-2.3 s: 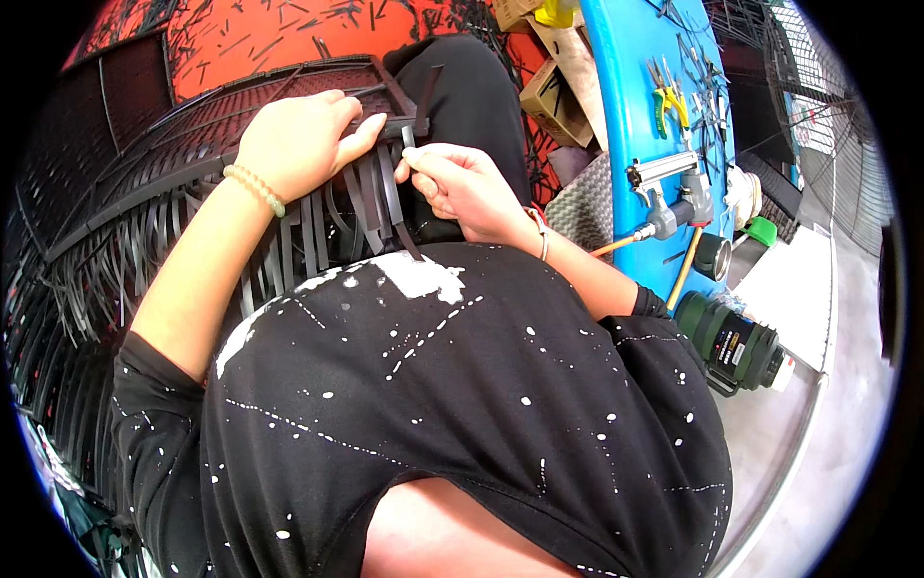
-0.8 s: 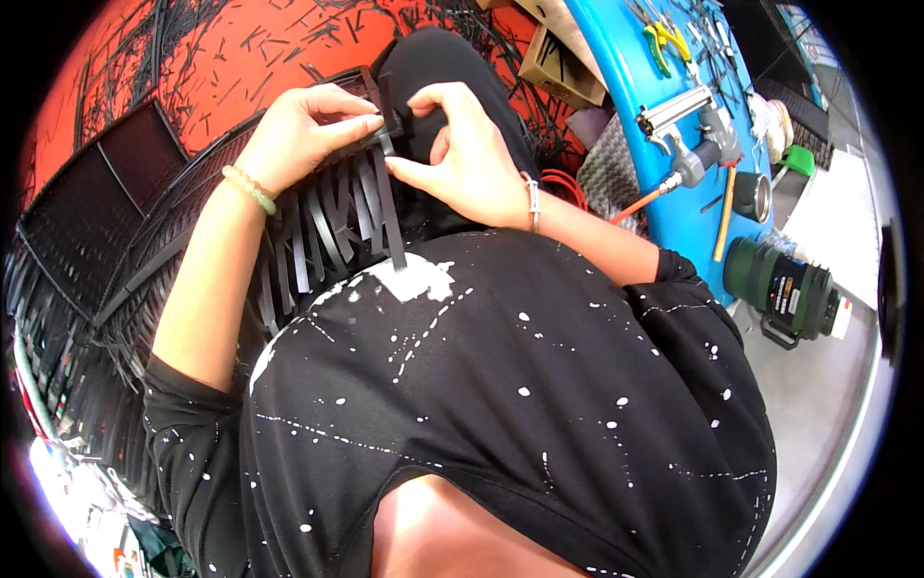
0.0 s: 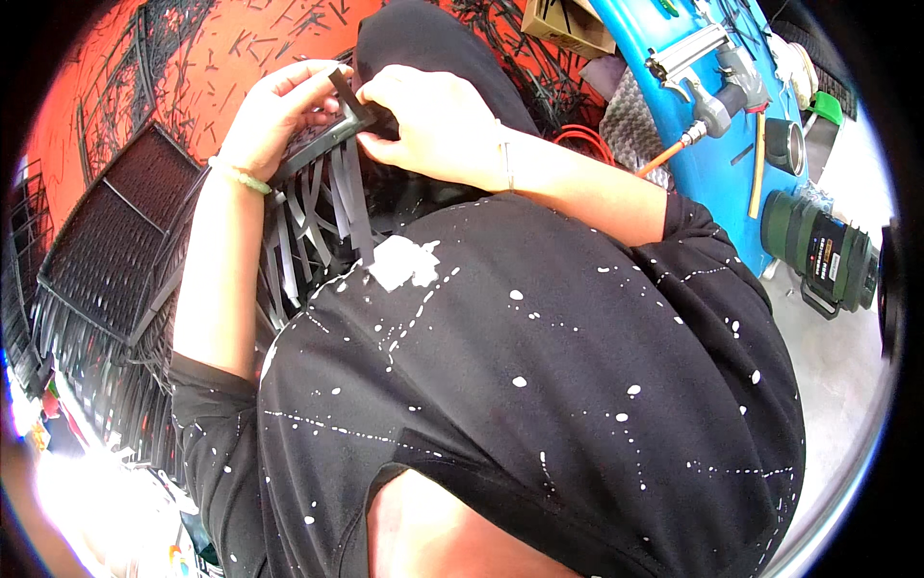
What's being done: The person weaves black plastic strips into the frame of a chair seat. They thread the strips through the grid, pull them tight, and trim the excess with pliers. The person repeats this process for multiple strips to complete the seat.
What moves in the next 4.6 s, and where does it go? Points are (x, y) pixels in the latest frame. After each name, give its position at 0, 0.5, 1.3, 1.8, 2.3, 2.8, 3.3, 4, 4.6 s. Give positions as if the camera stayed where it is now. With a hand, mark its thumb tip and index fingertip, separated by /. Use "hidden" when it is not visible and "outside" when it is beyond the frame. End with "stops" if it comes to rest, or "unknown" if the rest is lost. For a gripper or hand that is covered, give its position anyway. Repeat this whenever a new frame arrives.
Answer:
black plastic strip: (345, 92) (353, 93) (356, 97) (346, 157) (350, 168) stops
black plastic strip: (355, 85) (355, 85) (355, 85) (339, 71) (367, 104) (378, 117) (382, 117) (377, 116) (387, 115)
left hand: (331, 77)/(344, 71) (346, 71)/(343, 75) (360, 75)/(353, 86) (343, 163)/(347, 137) (340, 178)/(345, 151) stops
right hand: (369, 137)/(375, 106) (368, 139)/(375, 109) (383, 139)/(381, 105) (381, 93)/(352, 82) (381, 92)/(363, 83) (390, 114)/(364, 108) (399, 112)/(375, 103) (396, 107)/(372, 102) (405, 108)/(389, 101)

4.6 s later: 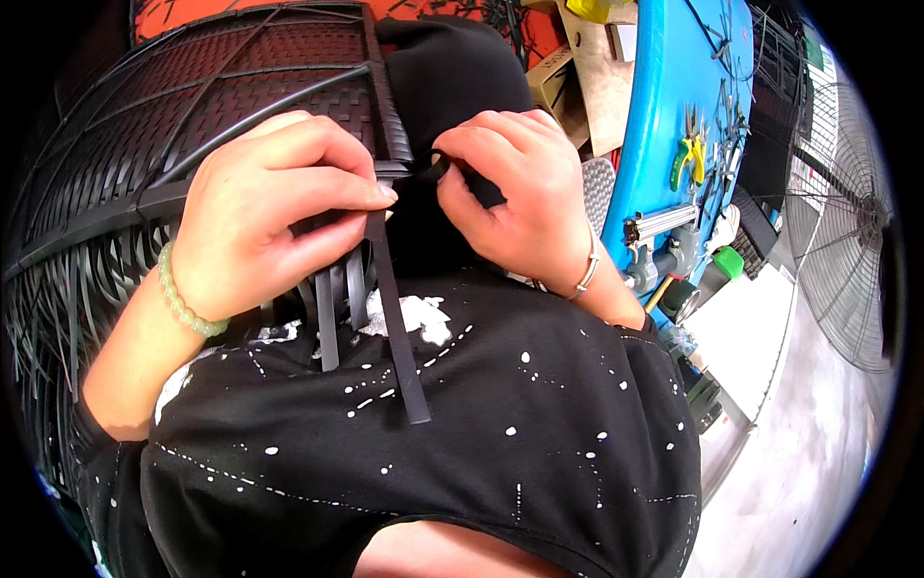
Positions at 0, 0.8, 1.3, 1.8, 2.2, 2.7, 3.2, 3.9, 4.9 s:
black plastic strip: (377, 214) (377, 215) (390, 218) (381, 224) (375, 226) (366, 230) (377, 226) (391, 221) (374, 120)
black plastic strip: (436, 166) (408, 136) (438, 120) (436, 167) (429, 175) (408, 172) (418, 169) (444, 171) (406, 143)
left hand: (347, 215)/(380, 195) (348, 217)/(376, 195) (351, 217)/(383, 194) (345, 222)/(376, 195) (340, 228)/(369, 197) (331, 231)/(360, 199) (342, 228)/(372, 198) (361, 218)/(388, 196) (368, 169)/(370, 125)
right hand: (453, 168)/(451, 156) (443, 156)/(426, 120) (438, 149)/(448, 116) (461, 168)/(459, 161) (454, 164)/(450, 155) (413, 150)/(417, 142) (432, 168)/(444, 158) (451, 153)/(439, 172) (422, 133)/(418, 150)

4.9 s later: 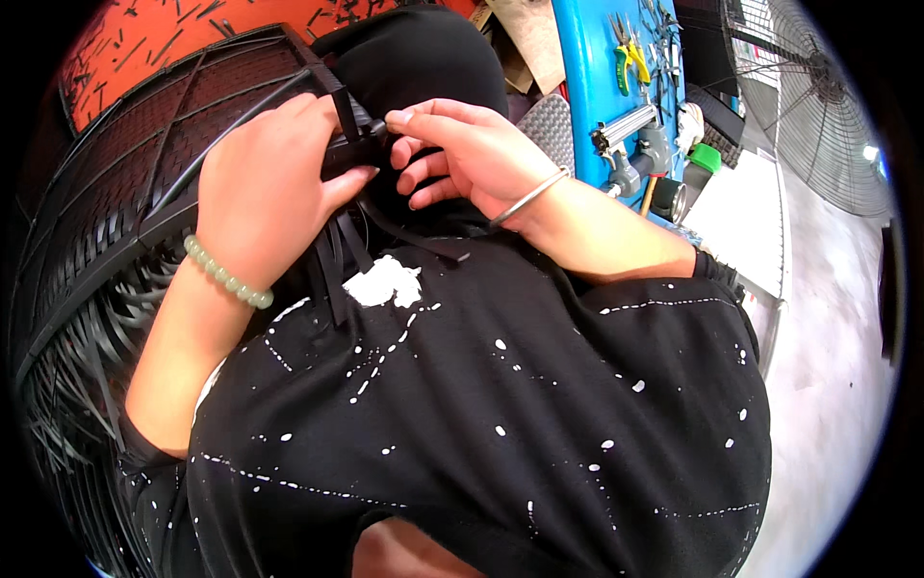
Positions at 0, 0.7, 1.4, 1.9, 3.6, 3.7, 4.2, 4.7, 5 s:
black plastic strip: (346, 117) (366, 109) (371, 114) (374, 109) (351, 107) (331, 101) (289, 99) (291, 107) (283, 131)
left hand: (355, 164)/(344, 123) (363, 153)/(349, 121) (354, 168)/(346, 130) (365, 160)/(348, 128) (357, 144)/(339, 125) (332, 135)/(319, 119) (285, 106)/(274, 63) (289, 121)/(281, 92) (274, 131)/(271, 119)
right hand: (396, 114)/(395, 133) (378, 111)/(384, 149) (377, 121)/(381, 149) (385, 120)/(387, 150) (358, 109)/(355, 150) (342, 102)/(330, 155) (305, 110)/(290, 165) (296, 109)/(283, 176) (295, 112)/(272, 188)

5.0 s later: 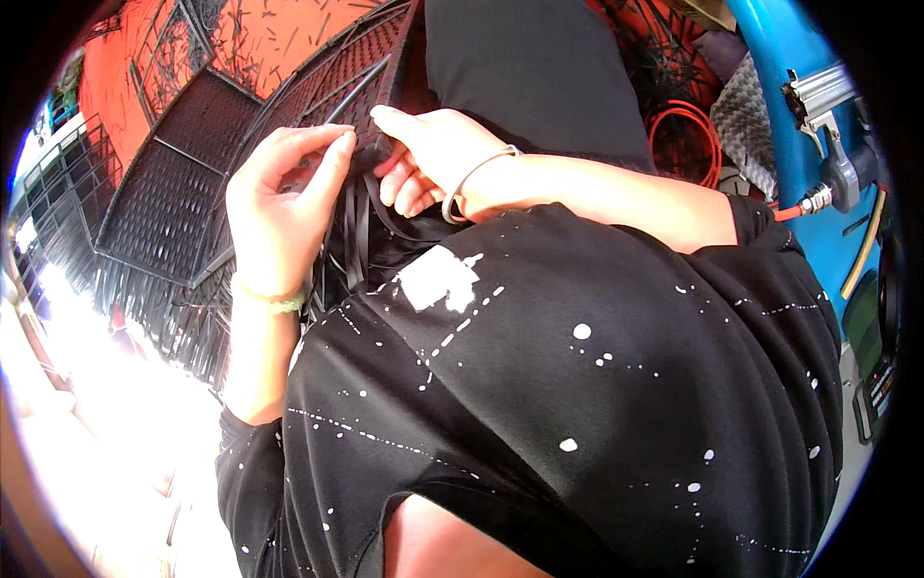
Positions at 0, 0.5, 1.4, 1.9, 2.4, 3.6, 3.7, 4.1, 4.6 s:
black plastic strip: (355, 139) (354, 149) (359, 152) (362, 154) (376, 148) (384, 151) (378, 149) (356, 155) (363, 162)
left hand: (344, 143)/(341, 132) (344, 160)/(343, 149) (336, 157)/(339, 143) (343, 166)/(346, 153) (349, 158)/(353, 144) (371, 153)/(368, 145) (362, 153)/(362, 142) (336, 162)/(358, 138) (347, 165)/(363, 143)
right hand: (381, 107)/(382, 175) (368, 120)/(379, 179) (371, 124)/(383, 185) (373, 126)/(383, 185) (377, 127)/(384, 187) (380, 128)/(387, 189) (379, 125)/(383, 186) stops

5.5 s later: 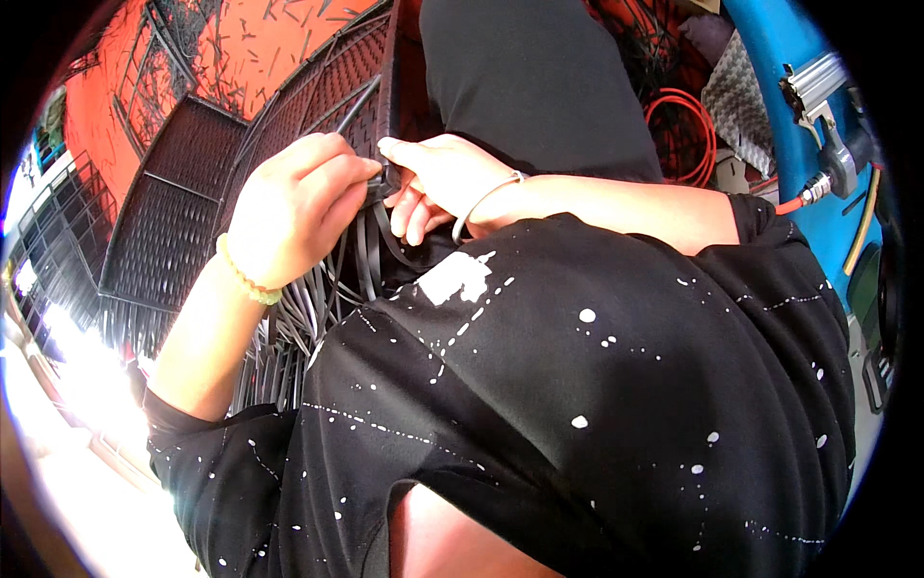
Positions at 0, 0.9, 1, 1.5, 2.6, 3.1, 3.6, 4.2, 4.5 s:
black plastic strip: (375, 178) (375, 189) (374, 190) (360, 182) (360, 170) (411, 144) (445, 121) (459, 118) (465, 108)
left hand: (355, 188)/(365, 171) (355, 194)/(364, 177) (354, 192)/(365, 177) (342, 190)/(352, 167) (351, 187)/(345, 173) (422, 166)/(395, 138) (449, 145)/(427, 125) (465, 139)/(443, 122) (467, 128)/(448, 111)
right hand: (376, 145)/(391, 204) (378, 149)/(392, 208) (378, 149)/(391, 208) (372, 147)/(383, 204) (378, 130)/(394, 167) (429, 104)/(453, 133) (454, 91)/(479, 120) (473, 89)/(492, 111) (475, 62)/(502, 104)

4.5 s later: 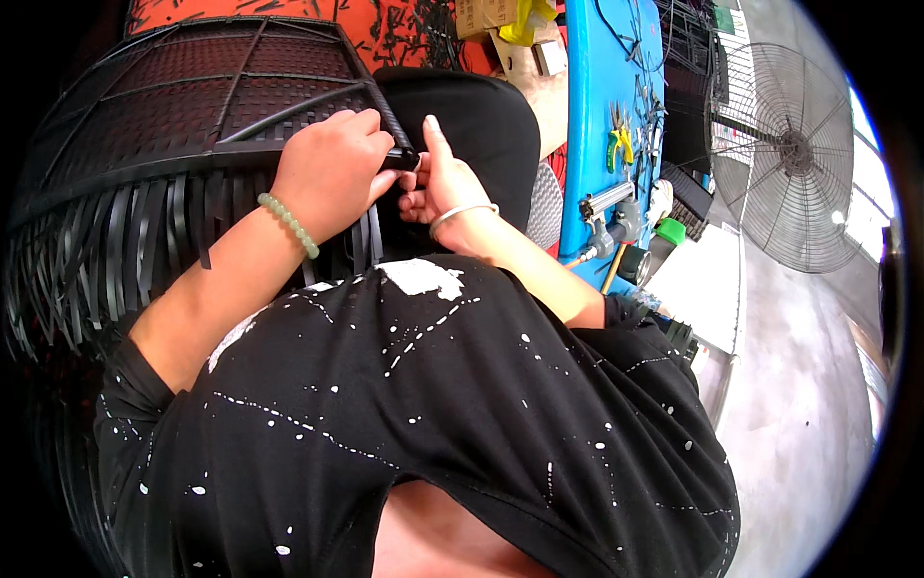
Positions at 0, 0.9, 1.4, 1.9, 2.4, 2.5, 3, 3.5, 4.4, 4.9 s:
black plastic strip: (396, 155) (399, 154) (404, 155) (400, 158) (386, 159) (388, 157) (390, 164) (375, 178) (333, 185) (391, 157)
left hand: (382, 172)/(379, 150) (388, 173)/(378, 156) (392, 173)/(382, 161) (387, 178)/(383, 157) (376, 178)/(375, 155) (379, 178)/(379, 154) (379, 182)/(381, 158) (375, 193)/(364, 169) (331, 174)/(320, 177) (378, 156)/(379, 152)
right hand: (420, 125)/(406, 168) (416, 135)/(423, 170) (419, 140)/(425, 170) (409, 143)/(412, 171) (391, 139)/(391, 171) (396, 140)/(395, 173) (397, 147)/(399, 173) (372, 145)/(381, 179) (326, 146)/(322, 181) (370, 126)/(356, 170)

